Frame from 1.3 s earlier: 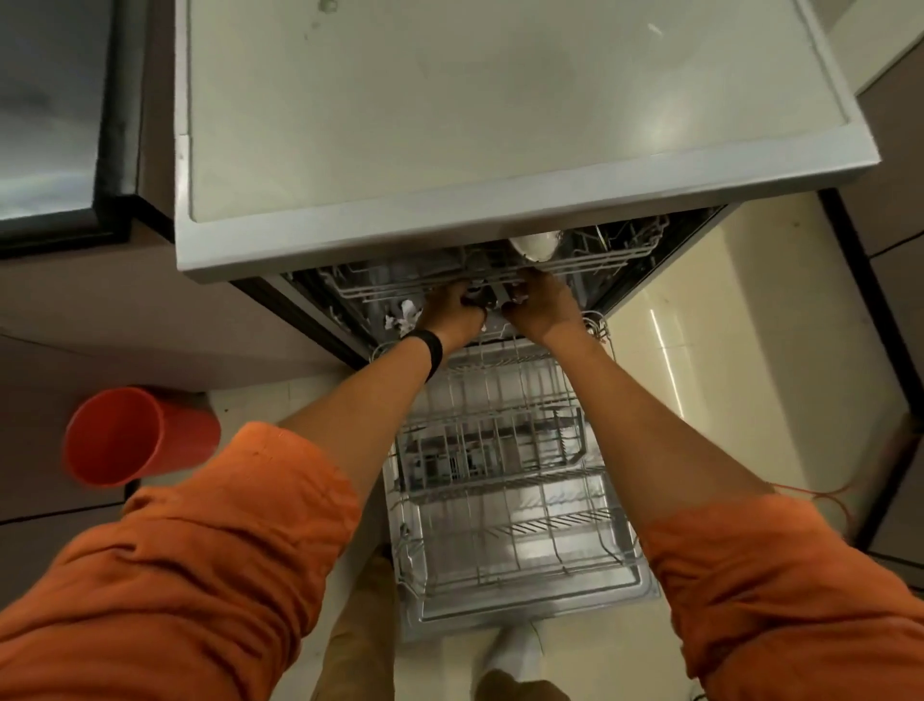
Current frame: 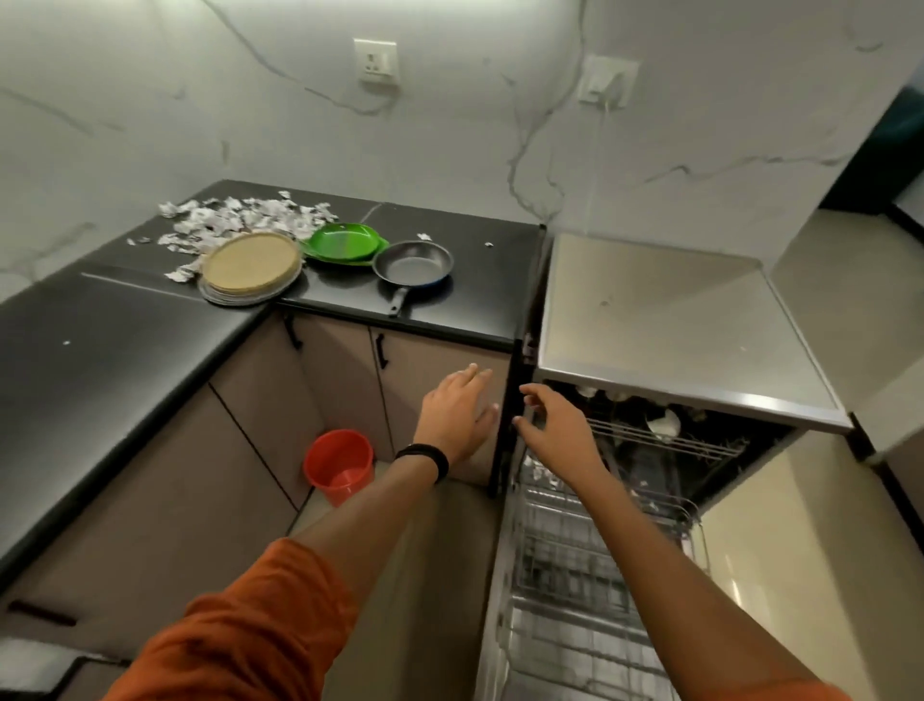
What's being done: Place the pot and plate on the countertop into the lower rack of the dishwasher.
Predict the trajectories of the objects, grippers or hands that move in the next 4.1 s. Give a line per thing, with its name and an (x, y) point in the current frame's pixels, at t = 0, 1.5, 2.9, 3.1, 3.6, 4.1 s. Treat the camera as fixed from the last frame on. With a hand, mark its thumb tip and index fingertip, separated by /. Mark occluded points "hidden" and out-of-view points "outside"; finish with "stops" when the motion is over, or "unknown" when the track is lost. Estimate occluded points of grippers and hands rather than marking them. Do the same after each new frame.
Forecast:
blue frying pan with black handle: (413, 266) (403, 244) (606, 402) (619, 452) (616, 510) (613, 519)
left hand: (495, 402)/(486, 365) (378, 268)/(384, 251) (563, 413)/(577, 414) (581, 450)/(597, 446) (599, 493)/(607, 496) (613, 499)/(615, 502)
right hand: (514, 420)/(521, 387) (387, 278)/(394, 262) (567, 415)/(582, 413) (592, 462)/(602, 463) (597, 523)/(609, 505) (611, 525)/(618, 511)

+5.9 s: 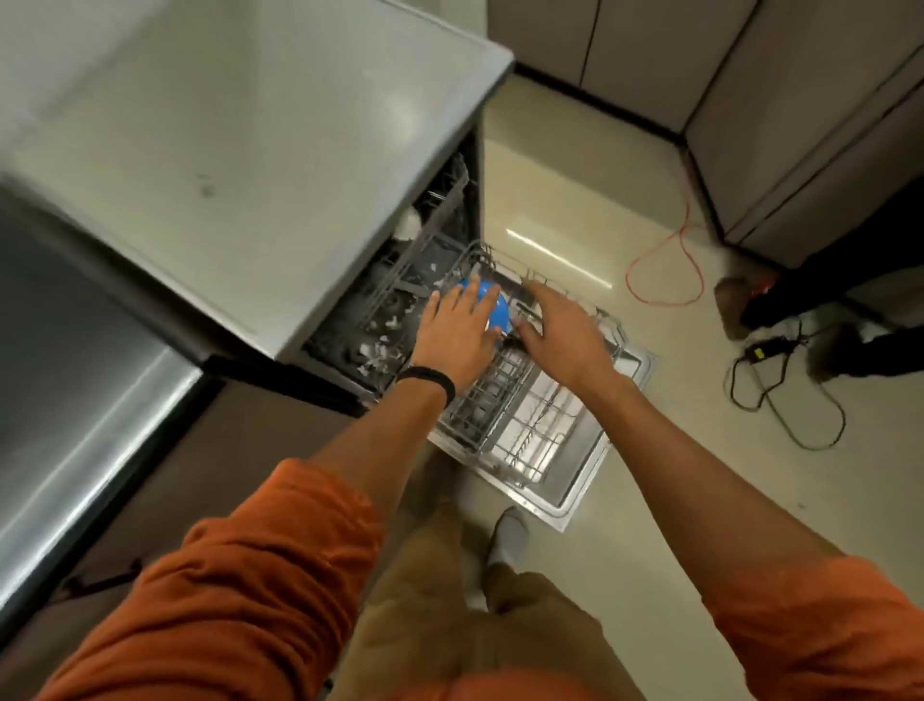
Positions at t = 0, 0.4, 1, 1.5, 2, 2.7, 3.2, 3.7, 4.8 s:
small round green plate: hidden outside outside outside outside outside (337, 413) (452, 358) (456, 342)
left hand: (492, 327)/(489, 286) (287, 357)/(259, 306) outside outside outside outside (291, 455)/(306, 435) (430, 368)/(443, 360) (440, 337)/(449, 336)
right hand: (517, 320)/(528, 282) (308, 352)/(300, 299) outside outside outside outside (325, 470)/(344, 450) (459, 375)/(459, 365) (462, 347)/(459, 342)

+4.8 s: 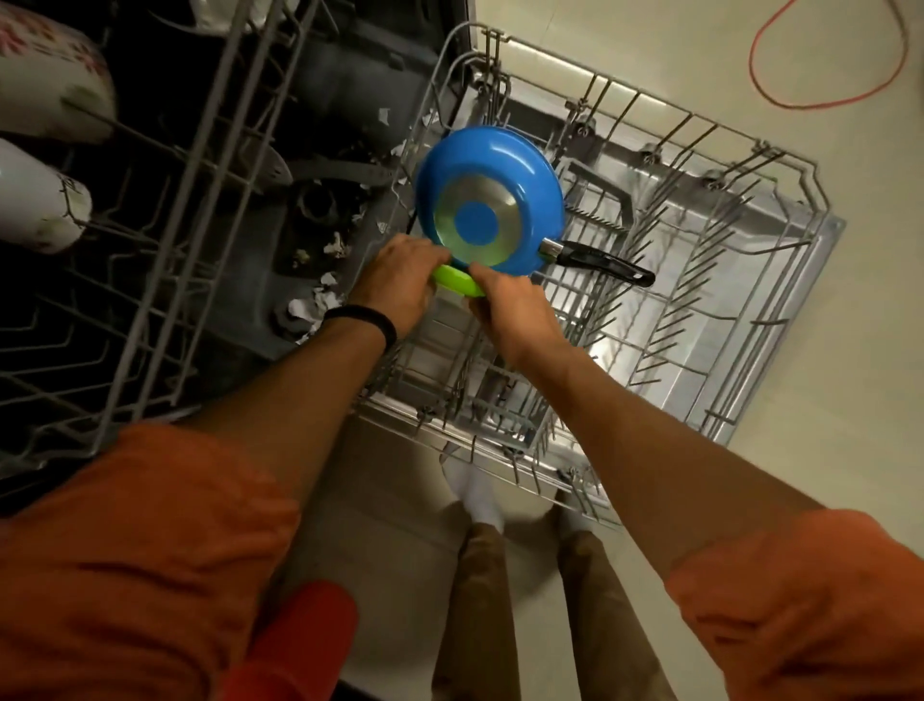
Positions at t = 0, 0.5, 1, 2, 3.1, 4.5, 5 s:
green leaf-shaped plate: outside outside outside outside outside outside (457, 341)
left hand: (420, 280)/(439, 272) (435, 292)/(450, 234) (511, 443)/(516, 285) unknown
right hand: (474, 297)/(465, 285) (483, 311)/(481, 259) (609, 472)/(583, 315) unknown

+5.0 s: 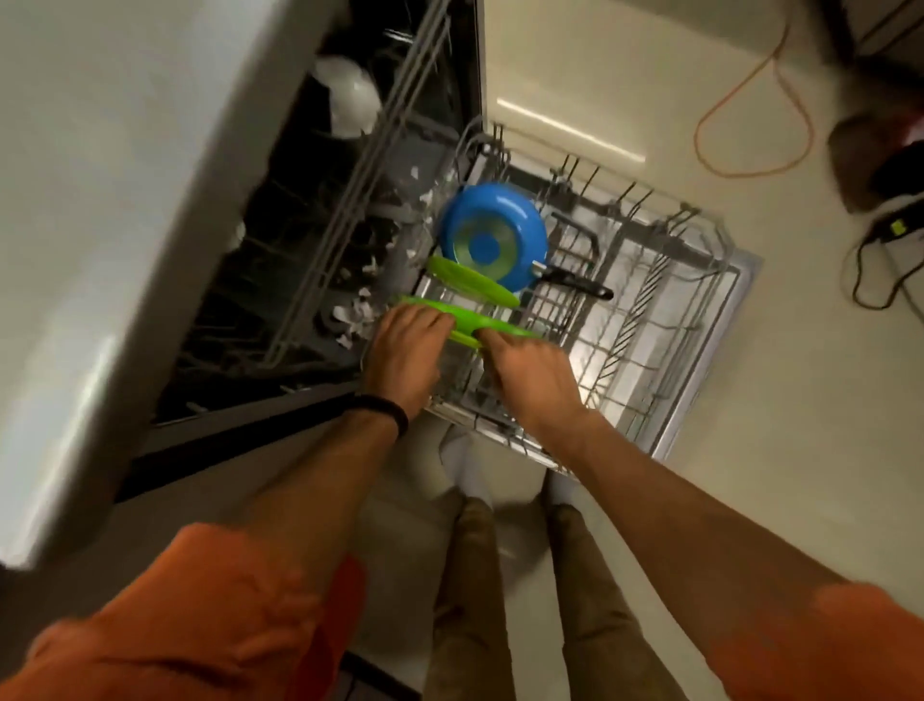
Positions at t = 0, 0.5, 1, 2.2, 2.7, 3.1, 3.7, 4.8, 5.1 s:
green leaf-shaped plate: (469, 324) (462, 309) (459, 295) stops
left hand: (431, 345)/(446, 334) (436, 316)/(442, 312) (434, 294)/(442, 292) (488, 358)/(493, 317) outside unknown
right hand: (493, 365)/(486, 343) (481, 333)/(469, 315) (484, 313)/(472, 295) (556, 356)/(550, 306) outside unknown

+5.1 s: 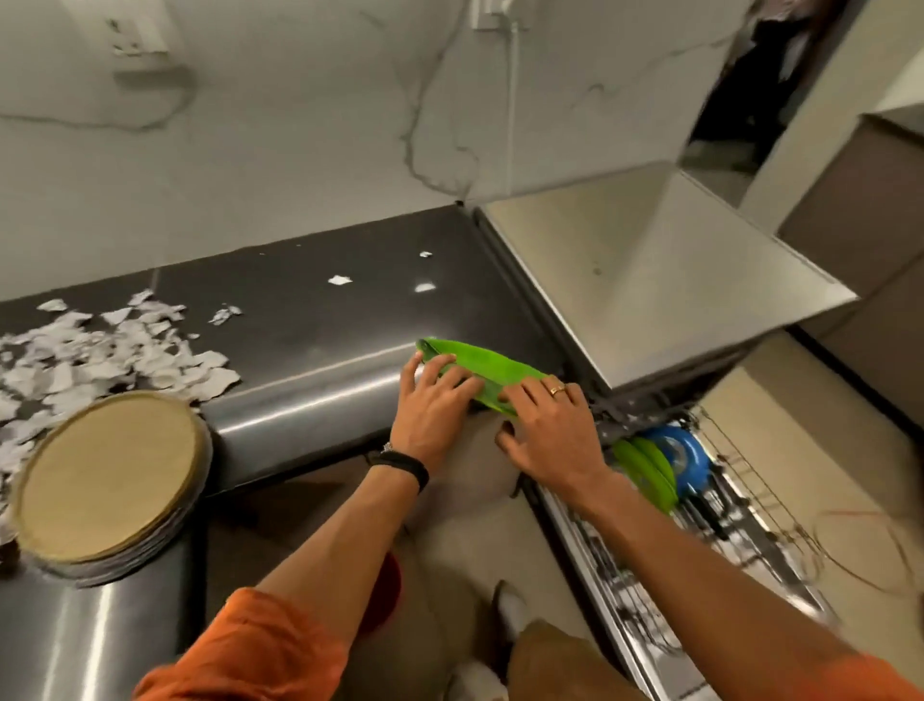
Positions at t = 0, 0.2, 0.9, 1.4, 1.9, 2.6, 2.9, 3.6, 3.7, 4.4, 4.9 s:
green leaf-shaped plate: (484, 374) (582, 401) (694, 484) (636, 479) (631, 466) (637, 464) (644, 460) stops
left hand: (467, 398)/(476, 389) (562, 423)/(574, 413) (665, 479)/(678, 472) (611, 469)/(622, 467) (614, 454)/(623, 454) (616, 459)/(633, 446) (636, 473)/(654, 455) (713, 465)/(712, 430) (682, 446)/(678, 410) (275, 435)/(249, 403) (151, 474)/(121, 461)
right hand: (508, 431)/(512, 406) (591, 457)/(599, 420) (720, 506)/(711, 493) (648, 505)/(644, 483) (642, 488)/(640, 470) (647, 484)/(645, 467) (661, 498)/(665, 480) (744, 463)/(744, 444) (713, 442)/(712, 419) (308, 435)/(296, 396) (182, 448)/(148, 455)

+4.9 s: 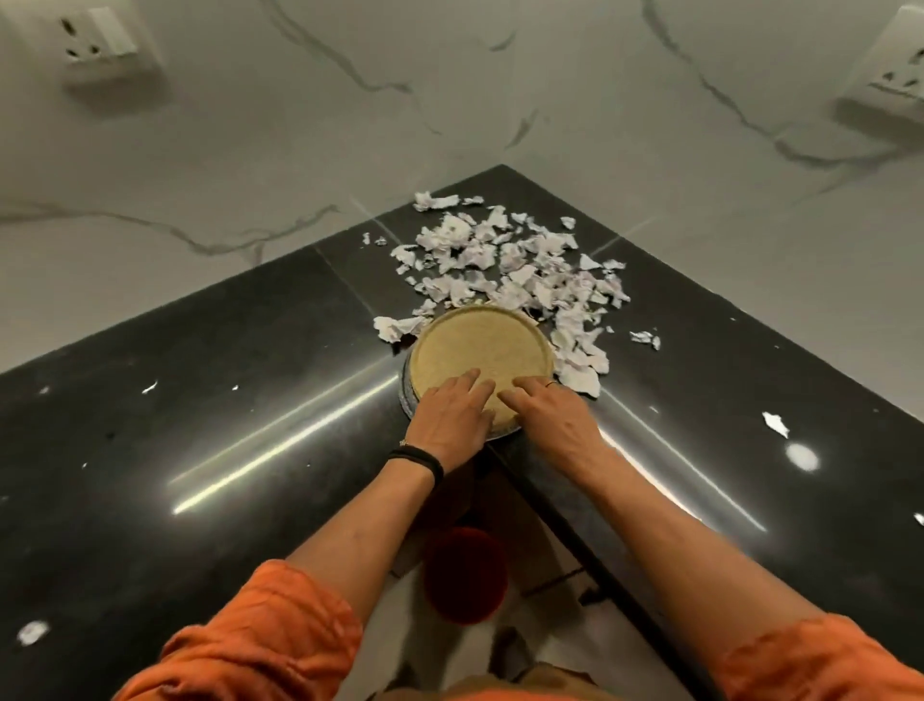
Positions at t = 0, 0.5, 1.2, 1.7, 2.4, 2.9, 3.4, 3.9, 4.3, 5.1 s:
round tan plate: (481, 364) (498, 365) (672, 526) outside outside outside outside outside outside hidden
left hand: (492, 411)/(491, 380) (511, 435)/(501, 397) (604, 539)/(655, 535) outside outside outside outside outside outside outside
right hand: (521, 418)/(504, 394) (537, 425)/(527, 417) (645, 580)/(674, 498) outside outside outside outside outside outside outside

